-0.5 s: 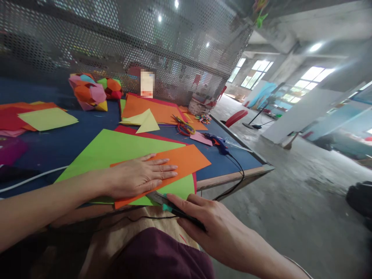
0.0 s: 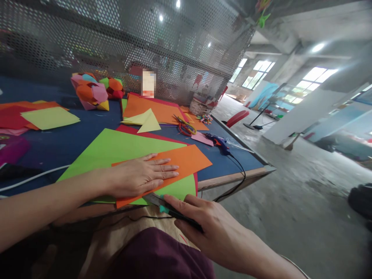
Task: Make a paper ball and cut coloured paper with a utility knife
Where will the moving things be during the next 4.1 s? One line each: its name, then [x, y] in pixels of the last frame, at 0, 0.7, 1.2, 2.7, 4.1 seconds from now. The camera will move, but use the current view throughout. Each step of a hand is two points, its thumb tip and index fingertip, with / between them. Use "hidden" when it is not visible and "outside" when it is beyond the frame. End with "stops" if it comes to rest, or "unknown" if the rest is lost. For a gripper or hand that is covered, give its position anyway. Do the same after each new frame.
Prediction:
black and green utility knife: [174, 212] [171, 212] [168, 213] [158, 219] [145, 226]
right hand: [176, 221]/[162, 199] [175, 223]/[158, 200] [173, 224]/[156, 201] [164, 228]/[146, 205] [157, 241]/[136, 215]

